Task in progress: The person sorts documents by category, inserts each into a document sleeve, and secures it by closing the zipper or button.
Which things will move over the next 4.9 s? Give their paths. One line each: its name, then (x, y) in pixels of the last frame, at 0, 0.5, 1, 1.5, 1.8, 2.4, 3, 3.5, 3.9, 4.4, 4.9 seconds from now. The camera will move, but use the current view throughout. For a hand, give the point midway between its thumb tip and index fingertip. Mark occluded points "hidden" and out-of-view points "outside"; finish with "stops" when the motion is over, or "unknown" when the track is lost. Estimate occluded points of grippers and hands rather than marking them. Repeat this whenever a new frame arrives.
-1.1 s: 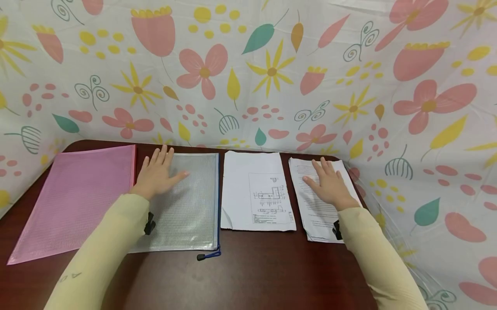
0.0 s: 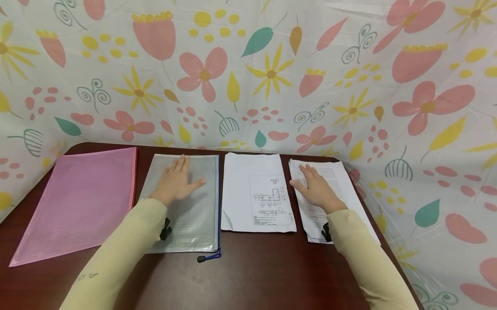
clear mesh pouch with blue zipper: (181, 205) (181, 205) (181, 205) (181, 205) (181, 205) (176, 198) (178, 195) stops
white document with technical diagram: (256, 193) (256, 193) (256, 193) (256, 193) (256, 193) (256, 193) (255, 192) (256, 193) (255, 191) (256, 184) (255, 179)
left hand: (204, 167) (210, 172) (215, 176) (222, 189) (224, 193) (224, 193) (224, 190) (220, 189) (220, 188) (221, 187) (219, 183)
right hand: (304, 173) (299, 175) (293, 179) (291, 185) (290, 193) (289, 191) (292, 184) (293, 188) (291, 187) (293, 183) (292, 179)

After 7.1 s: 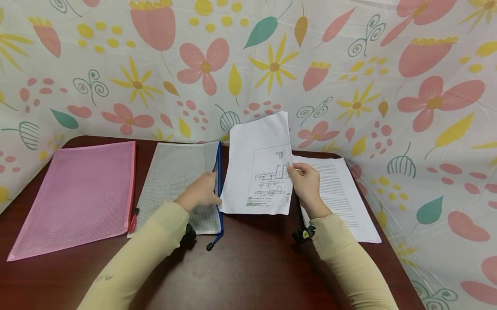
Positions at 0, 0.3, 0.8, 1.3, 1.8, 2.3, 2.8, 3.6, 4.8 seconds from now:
clear mesh pouch with blue zipper: (179, 188) (180, 187) (181, 185) (181, 185) (184, 185) (185, 186) stops
white document with technical diagram: (259, 165) (256, 165) (255, 172) (253, 175) (253, 176) (254, 177) (255, 176) (256, 175) (252, 175)
left hand: (227, 186) (227, 187) (226, 177) (222, 176) (224, 174) (226, 176) (227, 176) stops
right hand: (296, 166) (295, 168) (292, 174) (291, 176) (289, 175) (291, 173) (292, 171) (293, 170) (288, 169)

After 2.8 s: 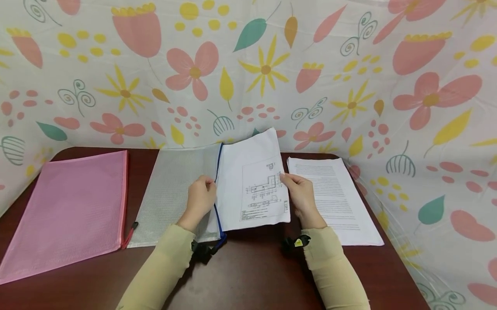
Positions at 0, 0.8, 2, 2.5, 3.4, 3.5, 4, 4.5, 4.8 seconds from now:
white document with technical diagram: (250, 182) (252, 180) (247, 181) (246, 182) (239, 183) (238, 183) (235, 183) (231, 183) (228, 183)
right hand: (288, 174) (289, 174) (284, 173) (283, 172) (277, 173) (276, 174) (272, 174) (267, 174) (265, 174)

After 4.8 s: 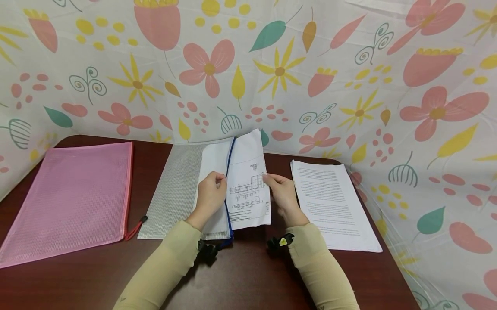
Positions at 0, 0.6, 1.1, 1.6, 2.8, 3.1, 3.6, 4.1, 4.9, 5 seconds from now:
clear mesh pouch with blue zipper: (189, 189) (191, 188) (192, 188) (195, 188) (200, 188) (200, 188) (201, 189) (205, 190) (209, 194) (209, 194)
white document with technical diagram: (234, 182) (228, 182) (225, 183) (222, 184) (210, 186) (208, 187) (203, 188) (206, 190) (210, 193) (210, 193)
left hand: (233, 178) (233, 178) (235, 178) (238, 179) (242, 180) (242, 180) (242, 180) (246, 180) (258, 199) (259, 206)
right hand: (271, 175) (265, 176) (262, 177) (260, 179) (250, 181) (247, 181) (244, 182) (254, 194) (257, 242) (260, 245)

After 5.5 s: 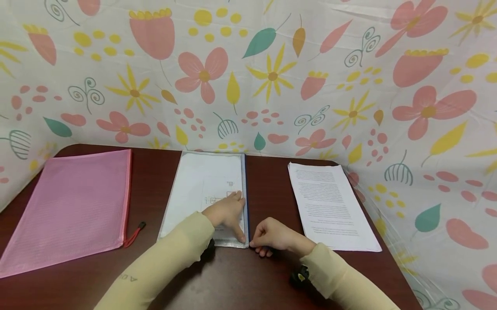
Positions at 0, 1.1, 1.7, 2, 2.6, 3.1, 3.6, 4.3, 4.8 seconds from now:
right hand: (260, 247) (261, 245) (262, 244) (261, 243) (261, 241) (261, 241) (261, 238) (260, 232) (261, 228)

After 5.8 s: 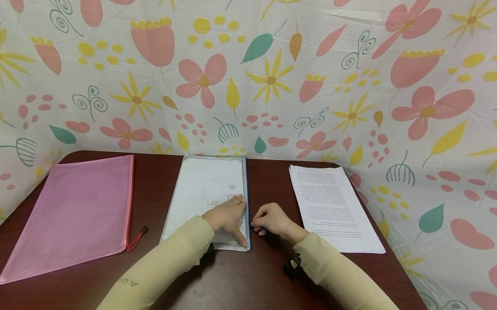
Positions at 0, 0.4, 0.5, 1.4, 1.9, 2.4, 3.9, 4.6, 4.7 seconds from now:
clear mesh pouch with blue zipper: (209, 202) (209, 203) (209, 203) (208, 202) (214, 202) (219, 202) (225, 202) stops
white document with technical diagram: (210, 201) (210, 201) (210, 201) (210, 201) (215, 201) (219, 200) (226, 200) stops
right hand: (261, 224) (260, 221) (260, 221) (260, 214) (263, 212) (267, 210) (273, 197) (273, 191) (273, 190)

